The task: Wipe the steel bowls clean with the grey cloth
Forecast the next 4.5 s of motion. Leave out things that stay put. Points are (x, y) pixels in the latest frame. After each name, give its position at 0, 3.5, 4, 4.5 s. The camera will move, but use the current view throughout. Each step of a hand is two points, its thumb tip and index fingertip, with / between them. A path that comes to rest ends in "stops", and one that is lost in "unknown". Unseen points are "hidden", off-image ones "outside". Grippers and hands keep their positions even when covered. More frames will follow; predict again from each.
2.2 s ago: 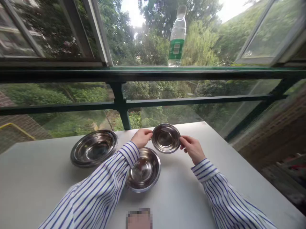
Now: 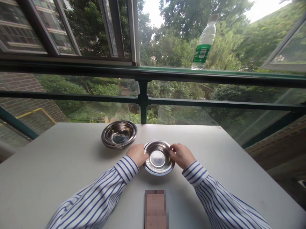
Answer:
small steel bowl: (159, 156) (183, 141) stops
right hand: (172, 151)/(170, 152) (191, 139)/(190, 139) (191, 141)/(191, 140) (192, 138)/(193, 136)

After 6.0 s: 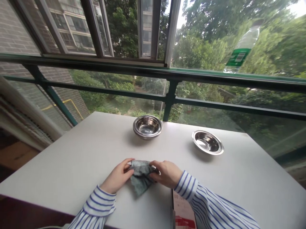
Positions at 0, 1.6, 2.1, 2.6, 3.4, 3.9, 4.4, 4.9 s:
medium steel bowl: (148, 126) (147, 127) (147, 127) (147, 127) (155, 124) (172, 137) (178, 152) (177, 156)
left hand: (135, 170)/(136, 161) (136, 131)/(137, 129) (137, 127)/(136, 126) (138, 124)/(138, 124) (143, 124)/(142, 121) (156, 134)/(155, 133) (160, 147)/(159, 150) (160, 151)/(159, 155)

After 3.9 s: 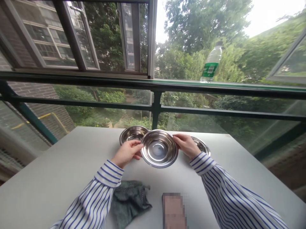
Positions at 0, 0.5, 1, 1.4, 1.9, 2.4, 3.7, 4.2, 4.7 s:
medium steel bowl: (159, 149) (166, 164) stops
grey cloth: (130, 200) (130, 200) (130, 200) (130, 200) (130, 200) (133, 188) (144, 188) (145, 189) (145, 183)
left hand: (145, 146)/(144, 145) (150, 159)/(149, 163) (151, 163)/(150, 168) (150, 161)/(150, 162) (120, 178)/(115, 179) (122, 184)/(126, 180) (121, 197)/(129, 180) (136, 180)/(141, 174) (141, 187)/(127, 164)

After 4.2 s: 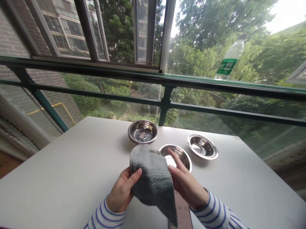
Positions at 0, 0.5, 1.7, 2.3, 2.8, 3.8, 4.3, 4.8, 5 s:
medium steel bowl: (176, 158) (176, 158) (169, 162) (172, 157) (171, 154) (170, 153) stops
grey cloth: (153, 179) (152, 174) (194, 169) (177, 168) (170, 165) (168, 162) stops
left hand: (144, 170)/(148, 165) (148, 177)/(134, 155) (156, 157)/(152, 158) (161, 160)/(159, 153) (159, 159)/(158, 151) stops
right hand: (169, 163)/(167, 148) (172, 180)/(164, 168) (204, 159)/(197, 152) (164, 187)/(163, 169) (163, 178)/(159, 164) (162, 176)/(159, 162) (162, 176)/(159, 163) (163, 176)/(159, 162) (160, 174)/(157, 160)

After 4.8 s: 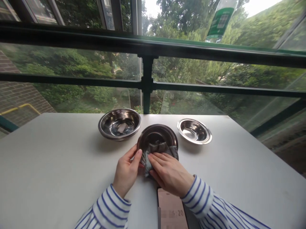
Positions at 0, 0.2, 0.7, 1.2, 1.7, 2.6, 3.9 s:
grey cloth: (158, 155) (156, 156) (158, 154) (161, 155) (165, 154) (154, 157) (158, 156)
left hand: (143, 152)/(142, 142) (143, 153)/(142, 144) (144, 152)/(144, 144) (142, 152)/(143, 149) (141, 151)/(140, 146) (144, 152)/(144, 147) (143, 151)/(143, 145)
right hand: (152, 172)/(147, 157) (148, 172)/(144, 155) (150, 168)/(145, 155) (153, 173)/(147, 161) (156, 175)/(153, 167) (147, 173)/(143, 156) (153, 174)/(147, 159)

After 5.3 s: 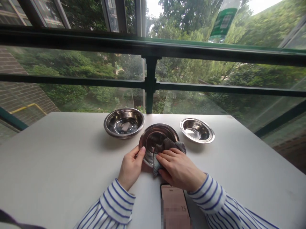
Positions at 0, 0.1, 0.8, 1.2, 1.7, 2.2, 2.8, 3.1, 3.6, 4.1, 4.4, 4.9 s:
grey cloth: (168, 151) (169, 151) (159, 154) (167, 152) (168, 152) (165, 153) (159, 155) (165, 154) (167, 154) (166, 155) (162, 154) (167, 152)
left hand: (146, 149)/(149, 147) (147, 148)/(150, 147) (147, 148)/(150, 151) (146, 148)/(149, 150) (145, 146)/(148, 148) (143, 145)/(143, 155) (145, 147)/(147, 145) (144, 147)/(147, 151) (143, 146)/(144, 154) (142, 144)/(145, 146) (146, 146)/(147, 139) (146, 147)/(148, 139)
right hand: (160, 170)/(154, 159) (161, 171)/(156, 159) (152, 171)/(148, 155) (158, 171)/(152, 161) (159, 169)/(155, 160) (157, 173)/(151, 161) (152, 173)/(148, 160) (156, 174)/(151, 162) (158, 176)/(152, 164) (157, 177)/(152, 166) (155, 172)/(151, 160) (157, 171)/(152, 160)

